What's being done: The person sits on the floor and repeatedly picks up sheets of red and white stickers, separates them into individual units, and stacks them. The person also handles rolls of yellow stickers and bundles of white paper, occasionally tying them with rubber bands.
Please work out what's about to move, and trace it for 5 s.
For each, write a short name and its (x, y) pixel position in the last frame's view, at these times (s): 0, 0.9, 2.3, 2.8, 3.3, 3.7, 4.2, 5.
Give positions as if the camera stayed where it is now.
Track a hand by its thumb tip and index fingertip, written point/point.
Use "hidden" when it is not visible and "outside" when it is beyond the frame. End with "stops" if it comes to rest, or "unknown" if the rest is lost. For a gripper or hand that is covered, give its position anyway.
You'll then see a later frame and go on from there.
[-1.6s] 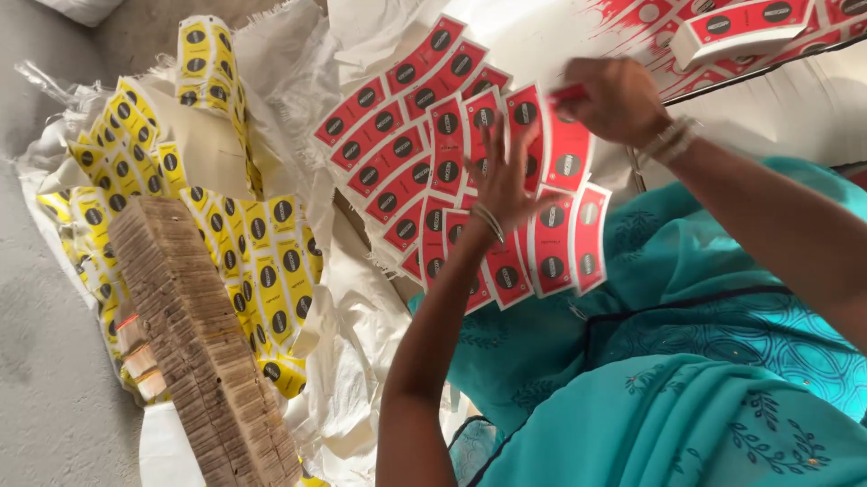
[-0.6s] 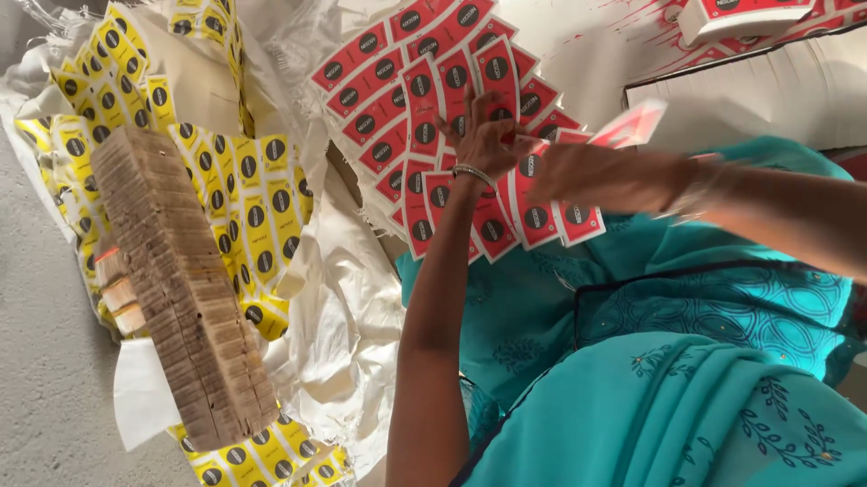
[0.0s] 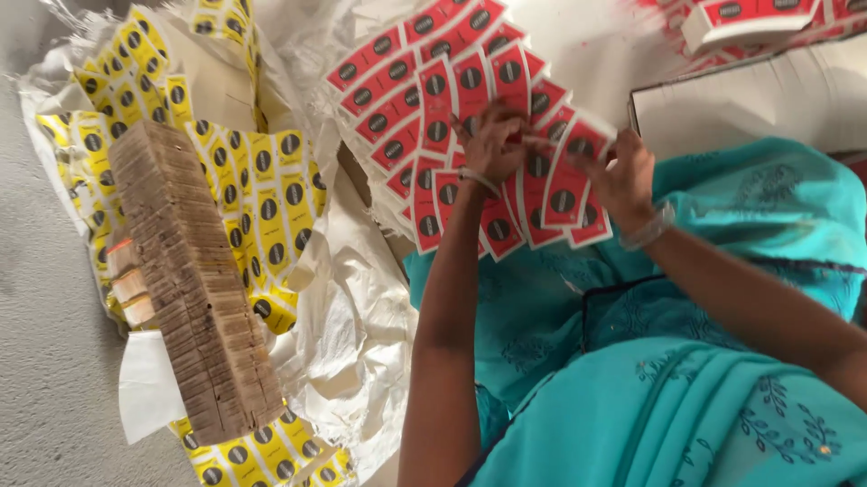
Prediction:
stack of red Nescafe labels: (573, 172) (605, 163) (570, 186) (572, 187) (560, 180) (530, 196) (535, 202) (551, 216)
left hand: (538, 144)/(533, 139) (532, 139)/(530, 116) (523, 159)/(512, 128) (521, 147)/(513, 141) (512, 144)/(506, 142) (490, 141)/(504, 118) (491, 152)/(512, 127) (488, 134)/(481, 132)
right hand: (568, 153)/(589, 150) (661, 141)/(657, 151) (563, 163)/(567, 151) (574, 159)/(589, 150) (574, 154)/(584, 144) (525, 175)/(529, 159) (529, 190)/(537, 171) (543, 216)/(552, 190)

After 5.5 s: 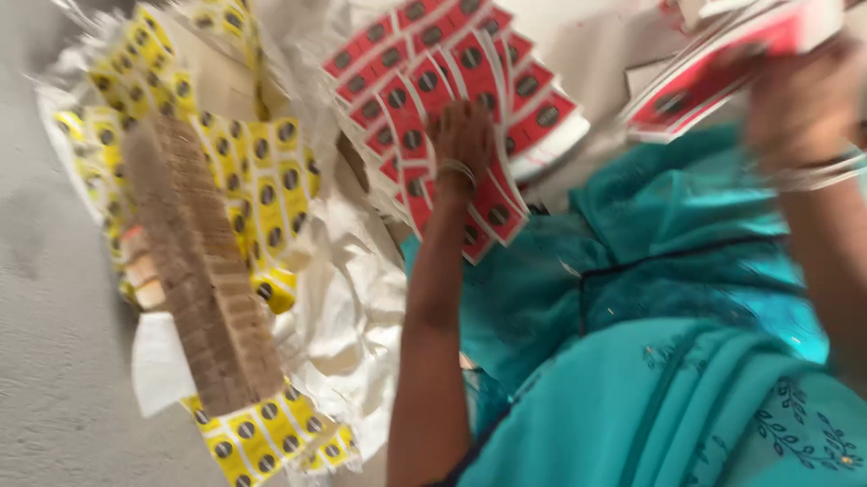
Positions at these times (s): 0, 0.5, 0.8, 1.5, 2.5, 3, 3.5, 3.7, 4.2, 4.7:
stack of red Nescafe labels: (725, 70) (623, 252) (620, 250) (678, 90) (676, 117) stops
stack of red Nescafe labels: hidden hidden hidden hidden (509, 168) (517, 157) (520, 176) (516, 177) (549, 170) (596, 196)
stack of red Nescafe labels: hidden hidden hidden hidden (435, 173) (433, 171) (453, 188) (448, 191) (462, 184) (431, 178)
left hand: (489, 125)/(486, 117) (618, 252)/(644, 241) (612, 250)/(642, 224) (614, 135)/(610, 124) (411, 193)/(397, 197) (422, 171)/(388, 174) (464, 173)/(462, 179) (458, 172)/(460, 175) (472, 173)/(470, 175) (436, 182)/(388, 177)
right hand: (716, 82)/(695, 79) (609, 200)/(605, 166) (632, 170)/(602, 154) (682, 87)/(684, 82) (533, 160)/(526, 173) (524, 158)/(518, 162) (508, 180)/(521, 154) (517, 171)/(517, 162) (551, 172)/(547, 154) (590, 182)/(586, 176)

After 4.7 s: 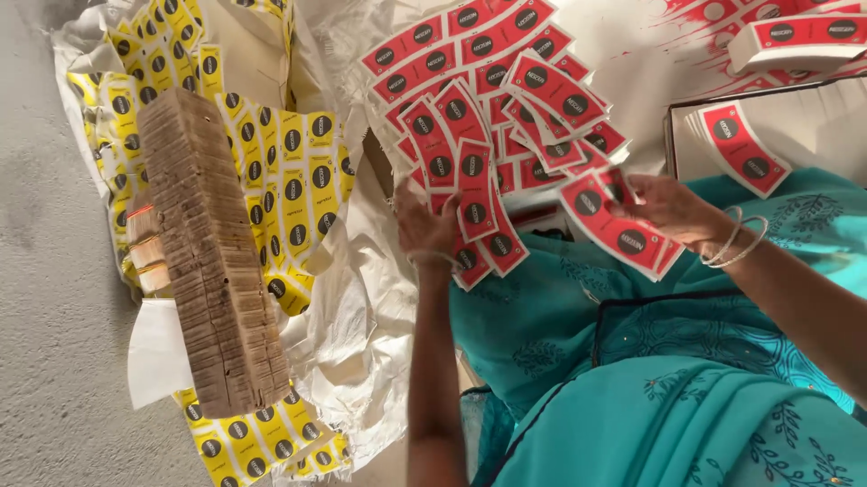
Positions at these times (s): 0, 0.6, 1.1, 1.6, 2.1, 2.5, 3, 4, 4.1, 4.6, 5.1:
stack of red Nescafe labels: (616, 223) (619, 291) (539, 119) (533, 122) (594, 168) (608, 241) (623, 298) (626, 263) (639, 249) (723, 134) (741, 146)
left hand: (457, 193)/(409, 182) (542, 130)/(548, 133) (497, 107)/(506, 113) (534, 128)/(520, 127) (538, 161)/(563, 167) (543, 204)/(589, 199) (617, 276)/(651, 250) (660, 247)/(650, 235) (668, 233)/(658, 219) (586, 236)/(579, 213) (443, 211)/(417, 210)
right hand: (613, 208)/(607, 202) (617, 280)/(592, 262) (541, 98)/(519, 109) (540, 100)/(573, 52) (596, 131)/(599, 112) (620, 205)/(612, 194) (588, 229)/(570, 212) (640, 274)/(620, 268) (658, 258)/(635, 239) (707, 143)/(708, 145) (566, 207)/(562, 194)

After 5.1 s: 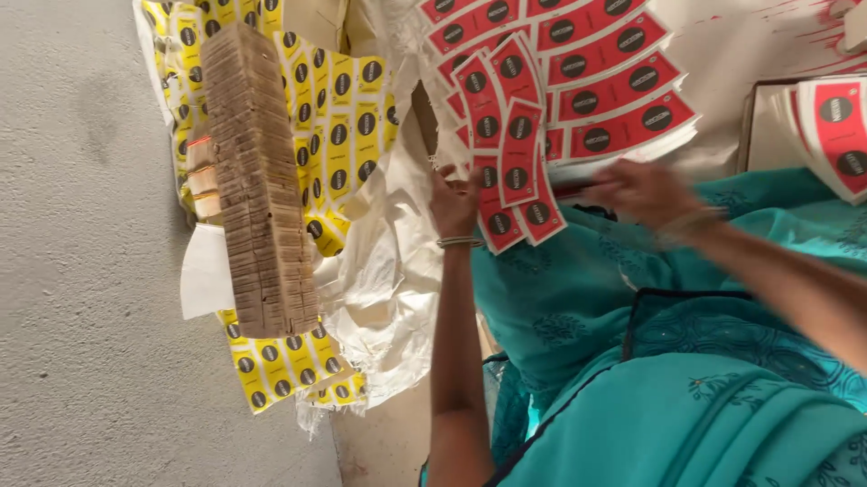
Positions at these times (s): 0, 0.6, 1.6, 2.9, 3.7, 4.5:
stack of red Nescafe labels: (504, 146) (524, 180) (555, 226) (565, 230) (574, 245) (569, 265)
left hand: (477, 174)/(450, 171) (525, 204)/(528, 190) (550, 211)/(549, 193) (565, 211)/(566, 207) (517, 179)/(544, 181) (572, 246)/(568, 239)
right hand: (608, 186)/(605, 173) (572, 169)/(580, 171) (627, 169)/(632, 168) (571, 152)/(585, 99) (598, 179)/(600, 164) (725, 155)/(689, 144)

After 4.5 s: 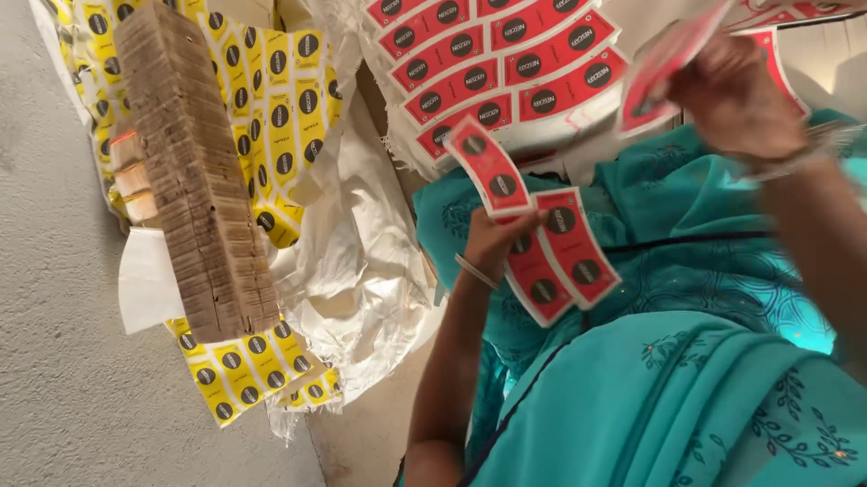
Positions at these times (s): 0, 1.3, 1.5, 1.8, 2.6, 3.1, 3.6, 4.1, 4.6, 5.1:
stack of red Nescafe labels: (769, 68) (769, 68) (769, 68) (769, 68) (769, 68) (769, 68) (769, 68) (769, 68) (726, 98) (686, 127)
stack of red Nescafe labels: (542, 237) (543, 215) (557, 212) (576, 219) (615, 239) (637, 221) (654, 136) (674, 152) (625, 167) (606, 167)
left hand: (542, 218)/(537, 213) (562, 207)/(551, 221) (572, 221)/(557, 237) (573, 248)/(585, 238) (583, 226)/(630, 198) (648, 210)/(661, 189) (668, 128)/(682, 123) (683, 164)/(691, 145) (634, 167)/(630, 151) (589, 143)/(601, 140)
right hand: (680, 106)/(644, 100) (623, 152)/(577, 149) (608, 178)/(570, 179) (659, 172)/(619, 168) (641, 217)/(655, 167) (693, 169)/(687, 145) (749, 108)/(751, 103) (684, 107)/(713, 63) (688, 135)/(724, 94) (677, 163)/(664, 132)

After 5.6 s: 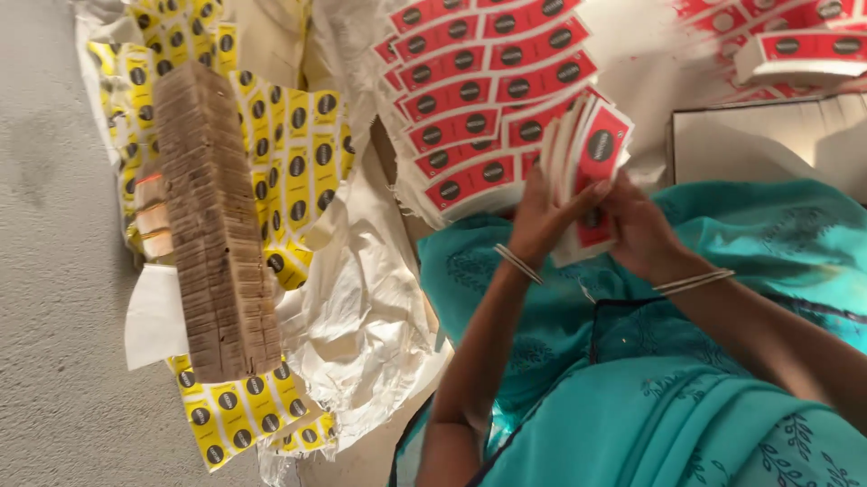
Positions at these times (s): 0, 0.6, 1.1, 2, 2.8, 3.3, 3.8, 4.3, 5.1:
stack of red Nescafe labels: (585, 173) (521, 141) (508, 151) (508, 147) (505, 147) (490, 148) (527, 153) (789, 61) (749, 69)
left hand: (594, 189)/(568, 164) (531, 187)/(494, 103) (453, 174)/(434, 146) (504, 185)/(469, 113) (496, 188)/(453, 115) (492, 179)/(434, 120) (497, 182)/(465, 139) (739, 48)/(714, 70) (719, 37)/(698, 65)
right hand: (600, 191)/(589, 174) (535, 178)/(526, 95) (539, 184)/(531, 103) (536, 170)/(511, 102) (529, 177)/(511, 96) (532, 172)/(518, 114) (577, 151)/(570, 107) (849, 42)/(839, 44) (826, 13)/(786, 34)

